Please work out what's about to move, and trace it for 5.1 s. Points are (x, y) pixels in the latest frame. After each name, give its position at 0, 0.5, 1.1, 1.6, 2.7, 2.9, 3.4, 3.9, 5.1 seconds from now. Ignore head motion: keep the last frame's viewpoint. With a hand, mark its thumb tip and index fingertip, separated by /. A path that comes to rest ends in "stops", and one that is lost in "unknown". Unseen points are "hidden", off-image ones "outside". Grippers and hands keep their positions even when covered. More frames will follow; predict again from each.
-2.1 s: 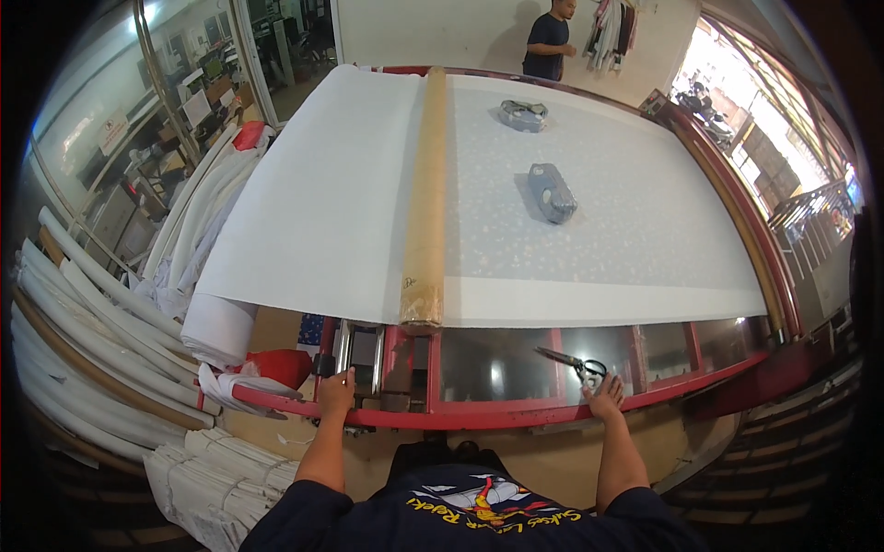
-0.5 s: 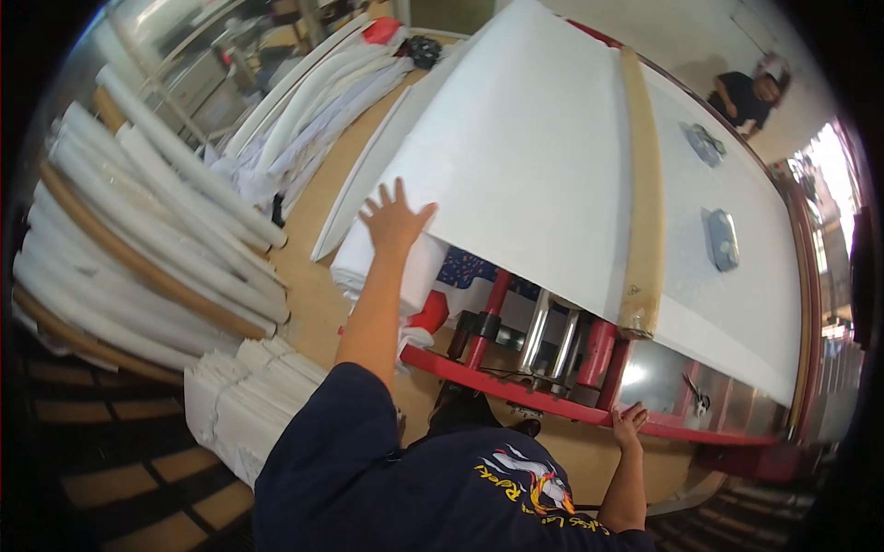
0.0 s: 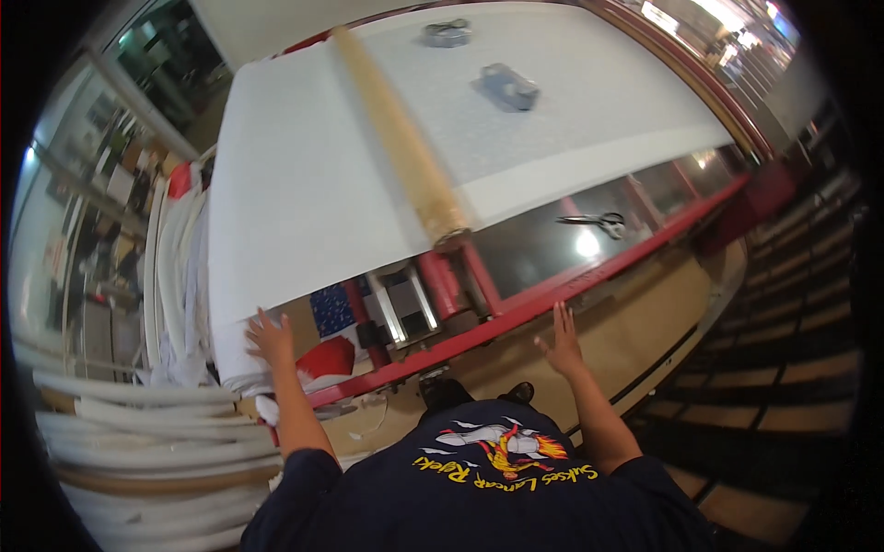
large roll of white fabric: (235, 228) (238, 163) stops
left hand: (287, 317)/(258, 309) (541, 263)/(537, 229) (634, 204)/(629, 180) (653, 179)/(641, 161) (643, 176)/(637, 167) (647, 171)/(639, 163) (693, 173)/(681, 160) (693, 175)/(680, 164) unknown
right hand: (536, 343)/(558, 306) (624, 459)/(625, 462) (642, 432)/(641, 433) (675, 400)/(674, 402) (720, 205)/(714, 205) (722, 164)/(719, 159) (717, 148)/(718, 144) (708, 136)/(709, 128) unknown

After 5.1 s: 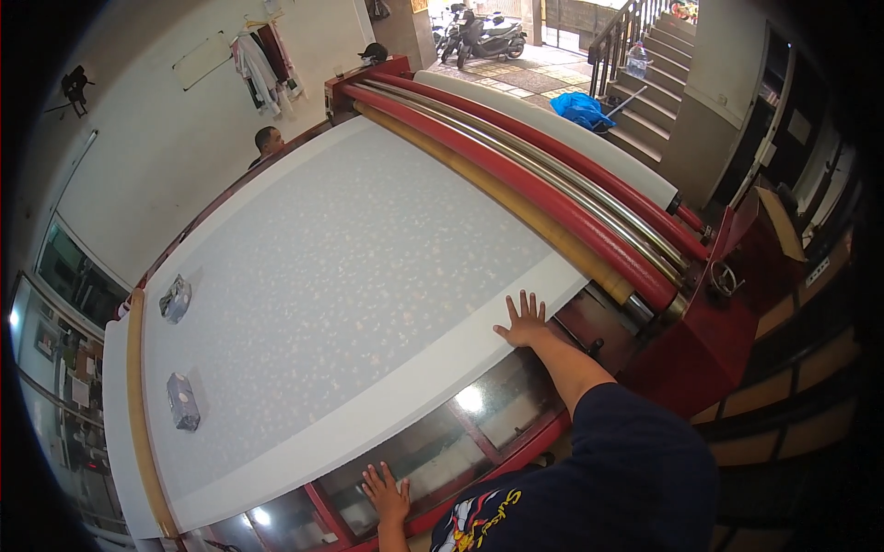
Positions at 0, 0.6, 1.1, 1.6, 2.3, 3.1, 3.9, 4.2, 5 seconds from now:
grey tape-wrapped weight block: (182, 402) (182, 402) (182, 402) (182, 402) (182, 402) (182, 402) (172, 409) (161, 425) (146, 436)

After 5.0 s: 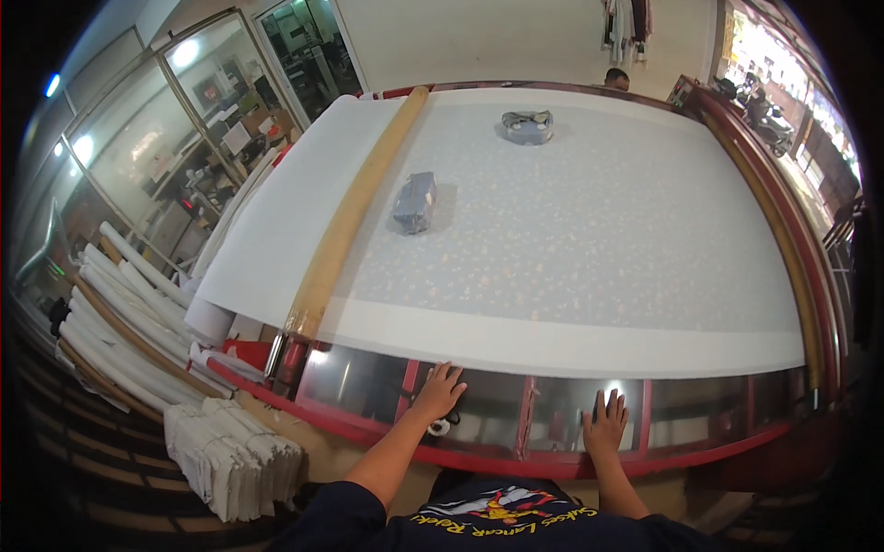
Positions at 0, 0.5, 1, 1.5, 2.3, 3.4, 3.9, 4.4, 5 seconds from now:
left hand: (466, 388)/(463, 367) (414, 524)/(400, 512) (376, 546)/(372, 541) (333, 505)/(329, 498) (286, 361)/(289, 362) stops
right hand: (587, 412)/(605, 390) (587, 407)/(605, 385) (544, 403)/(573, 396) (510, 425)/(540, 415) (446, 428)/(501, 429) (442, 429)/(504, 429) unknown

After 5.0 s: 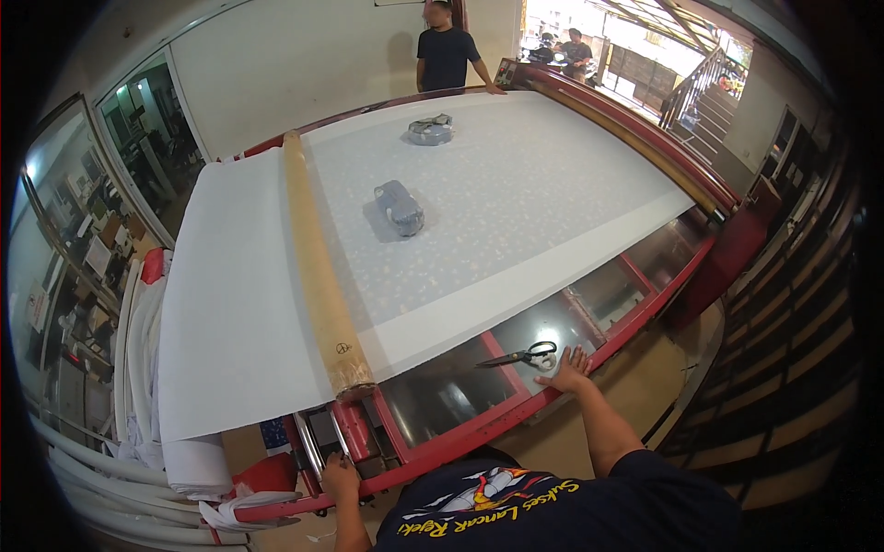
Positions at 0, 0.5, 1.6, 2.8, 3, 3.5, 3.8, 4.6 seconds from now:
large roll of white fabric: (180, 304) (180, 304) (180, 304) (180, 304) (180, 304) (171, 376) (183, 376) (185, 375)
left hand: (346, 458)/(339, 453) (346, 458)/(340, 453) (349, 456)/(345, 452) (349, 457)/(345, 456) (345, 453)/(344, 452) (198, 434)/(188, 424) (185, 425)/(166, 421) (195, 430)/(169, 420)

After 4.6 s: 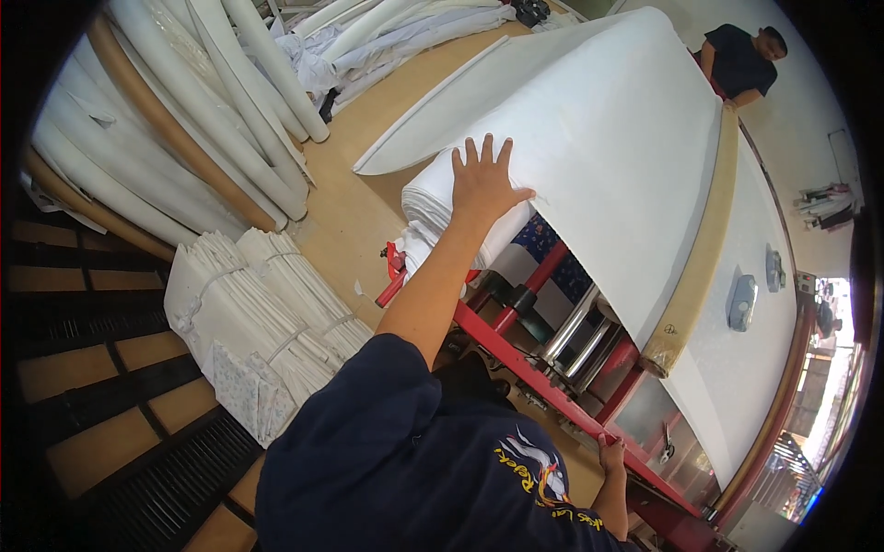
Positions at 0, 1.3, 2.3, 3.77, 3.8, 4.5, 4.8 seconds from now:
large roll of white fabric: (539, 117) (566, 98) (564, 99) (612, 129) (619, 132) (659, 135) (659, 135)
left hand: (532, 194)/(507, 140) (534, 167)/(502, 117) (540, 174)/(508, 115) (540, 216)/(536, 173) (541, 232)/(537, 190) (629, 333)/(646, 298) (615, 324)/(635, 294)
right hand: (598, 434)/(622, 437) (592, 433)/(617, 438) (593, 433)/(618, 438) (558, 457)/(585, 463) (545, 464)/(568, 468) (542, 511)/(541, 511) (544, 504)/(547, 505)

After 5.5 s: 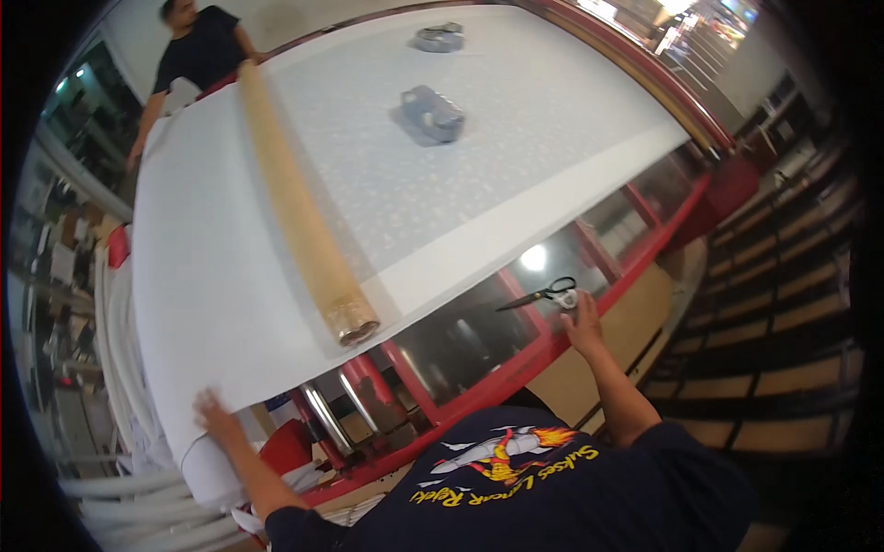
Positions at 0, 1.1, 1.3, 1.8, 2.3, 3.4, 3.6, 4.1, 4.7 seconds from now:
grey tape-wrapped weight block: (432, 113) (432, 113) (432, 113) (432, 113) (423, 115) (316, 140) stops
left hand: (215, 419)/(200, 394) (438, 331)/(430, 307) (447, 320)/(434, 297) (448, 320)/(440, 301) (457, 325)/(446, 303) (449, 317)/(443, 300) (449, 315)/(442, 297) (431, 340)/(418, 317) (424, 366)/(411, 345)
right hand: (560, 315)/(575, 287) (561, 317)/(575, 297) (572, 309)/(578, 294) (493, 150)/(510, 125) (418, 130)/(449, 107) (553, 260)/(561, 238) (563, 299)/(583, 280) (537, 331)/(570, 303) unknown

